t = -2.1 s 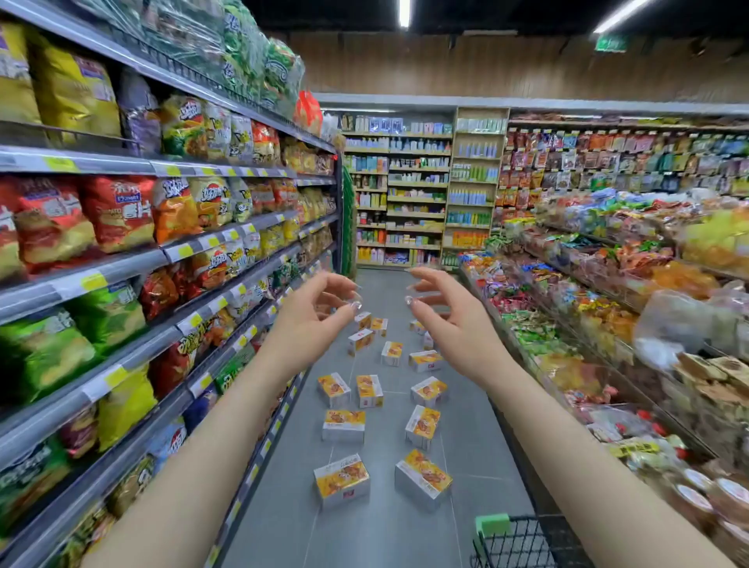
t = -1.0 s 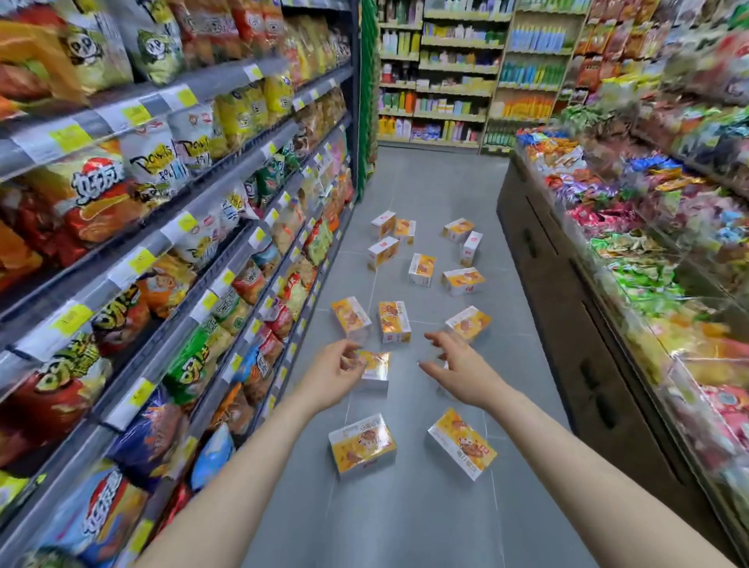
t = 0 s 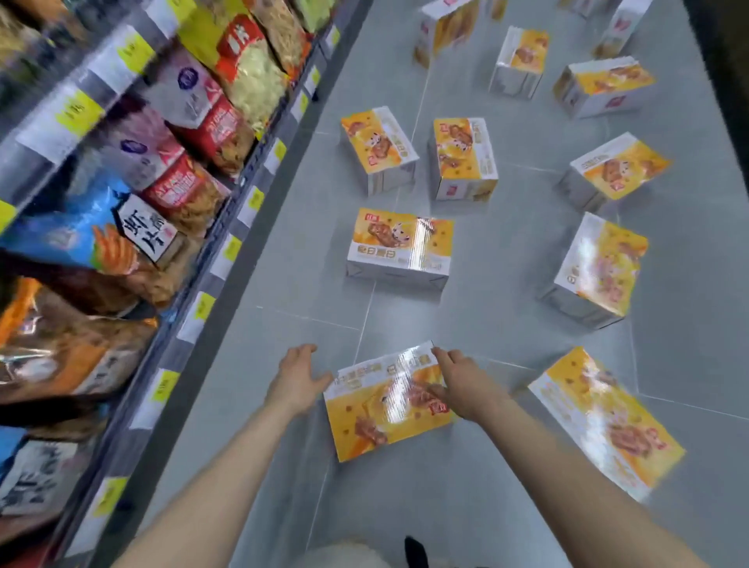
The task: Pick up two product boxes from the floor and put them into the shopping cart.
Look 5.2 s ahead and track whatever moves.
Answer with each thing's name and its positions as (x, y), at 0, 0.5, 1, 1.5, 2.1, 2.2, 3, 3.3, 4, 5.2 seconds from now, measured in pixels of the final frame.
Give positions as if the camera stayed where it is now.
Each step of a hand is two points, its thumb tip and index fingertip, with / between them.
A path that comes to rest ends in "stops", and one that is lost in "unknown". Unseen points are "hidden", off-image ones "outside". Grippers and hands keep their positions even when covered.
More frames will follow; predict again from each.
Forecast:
yellow and white snack box: (389, 401) (392, 405) (543, 280) hidden hidden hidden hidden hidden hidden hidden
left hand: (332, 373)/(312, 346) (356, 405)/(333, 376) (397, 212)/(278, 85) unknown
right hand: (420, 381)/(433, 346) (402, 384)/(429, 328) outside unknown

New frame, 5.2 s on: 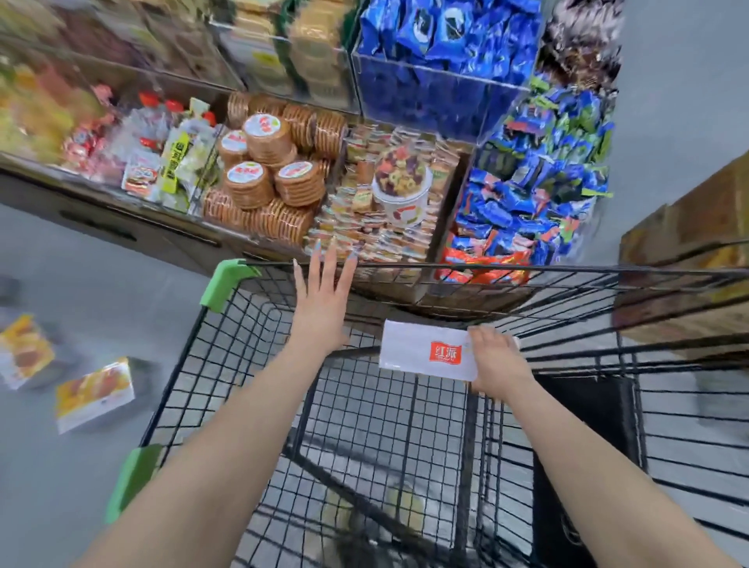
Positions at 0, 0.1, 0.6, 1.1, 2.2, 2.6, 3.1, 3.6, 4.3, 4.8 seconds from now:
yellow and white snack box: (96, 394) (96, 394) (96, 394) (96, 394) (96, 394) (96, 394) (92, 394) (2, 364) outside outside
left hand: (350, 331)/(346, 249) (358, 322)/(352, 239) (355, 331)/(352, 237) (120, 384)/(87, 321) outside outside (77, 389)/(60, 385) outside outside outside
right hand: (472, 373)/(471, 322) (473, 367)/(477, 319) (456, 364)/(467, 324) (224, 341)/(239, 307) outside (18, 338)/(41, 320) (102, 376)/(125, 361) (15, 369)/(45, 337) outside outside

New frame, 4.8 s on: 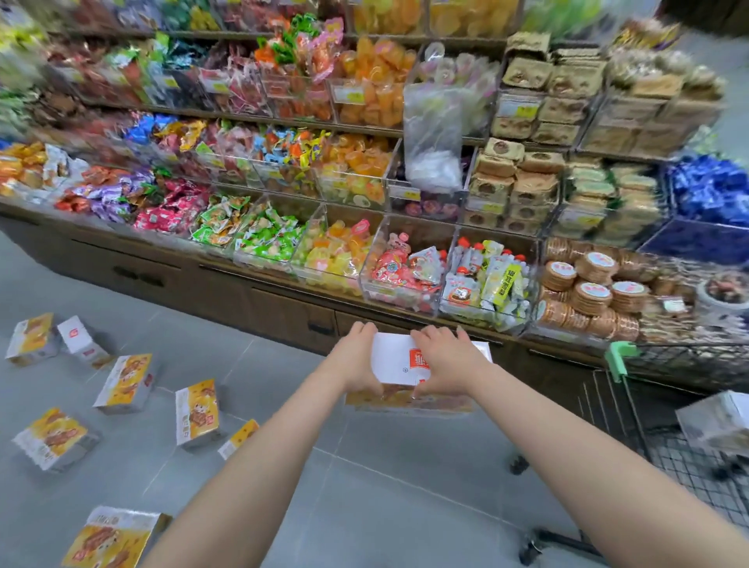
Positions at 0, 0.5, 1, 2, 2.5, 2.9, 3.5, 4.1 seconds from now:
yellow and white snack box: (415, 371) outside outside outside outside outside outside hidden
left hand: (384, 393)/(377, 343) (683, 430)/(660, 345) outside (726, 478)/(666, 429) outside outside outside/(735, 476) outside
right hand: (407, 389)/(409, 327) (726, 441)/(711, 352) outside outside outside outside outside (554, 549)/(518, 516)

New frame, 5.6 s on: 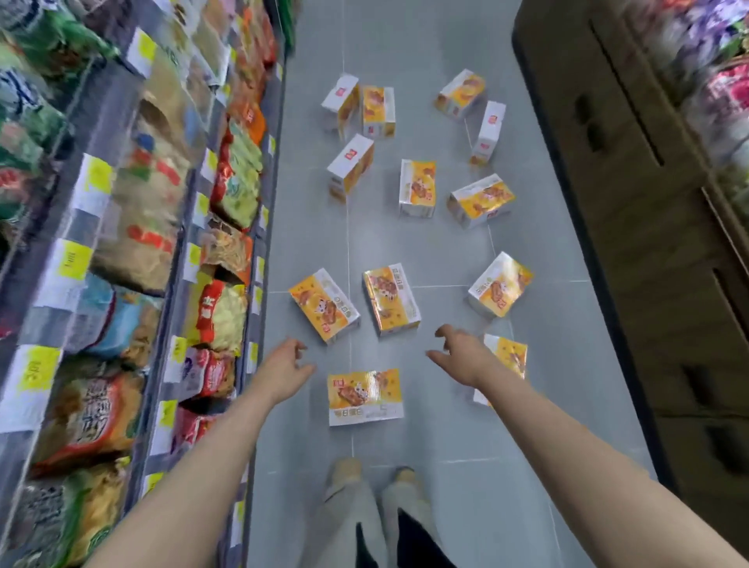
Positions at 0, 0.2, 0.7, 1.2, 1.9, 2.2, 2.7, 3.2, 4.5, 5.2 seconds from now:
yellow and white snack box: (365, 397) (365, 397) (365, 397) (372, 365) (440, 351) (538, 451) outside hidden hidden hidden
left hand: (315, 363)/(304, 351) (320, 359)/(312, 349) (346, 388)/(330, 378) (359, 385)/(324, 342) (402, 372)/(400, 307) (482, 450)/(509, 368) outside unknown
right hand: (427, 350)/(439, 333) (394, 349)/(406, 336) (372, 380)/(387, 363) (385, 375)/(409, 338) (465, 382)/(514, 316) (541, 494)/(603, 418) outside unknown

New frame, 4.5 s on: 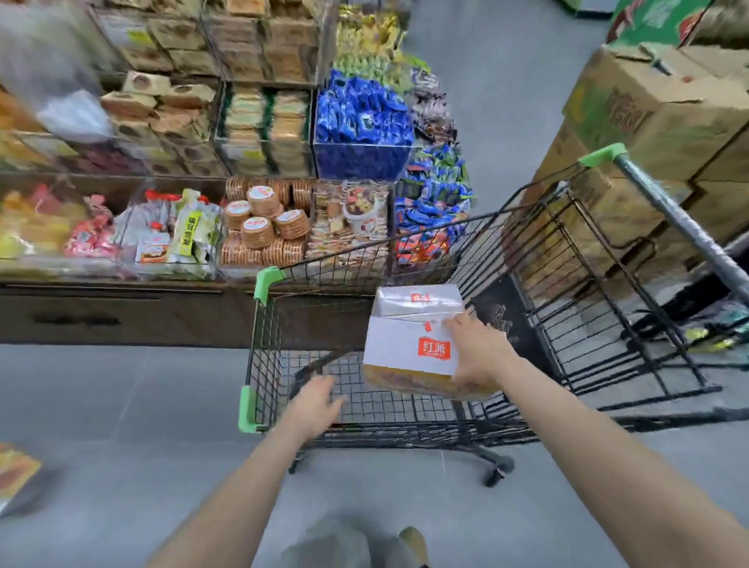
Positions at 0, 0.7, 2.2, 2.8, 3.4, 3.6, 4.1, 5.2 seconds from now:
left hand: (345, 393)/(335, 377) (357, 395)/(348, 409) (374, 367)/(352, 361) (41, 565)/(33, 564) outside outside outside outside
right hand: (444, 374)/(442, 321) (451, 376)/(445, 333) (423, 336)/(423, 328) (125, 443)/(130, 418) outside outside outside outside

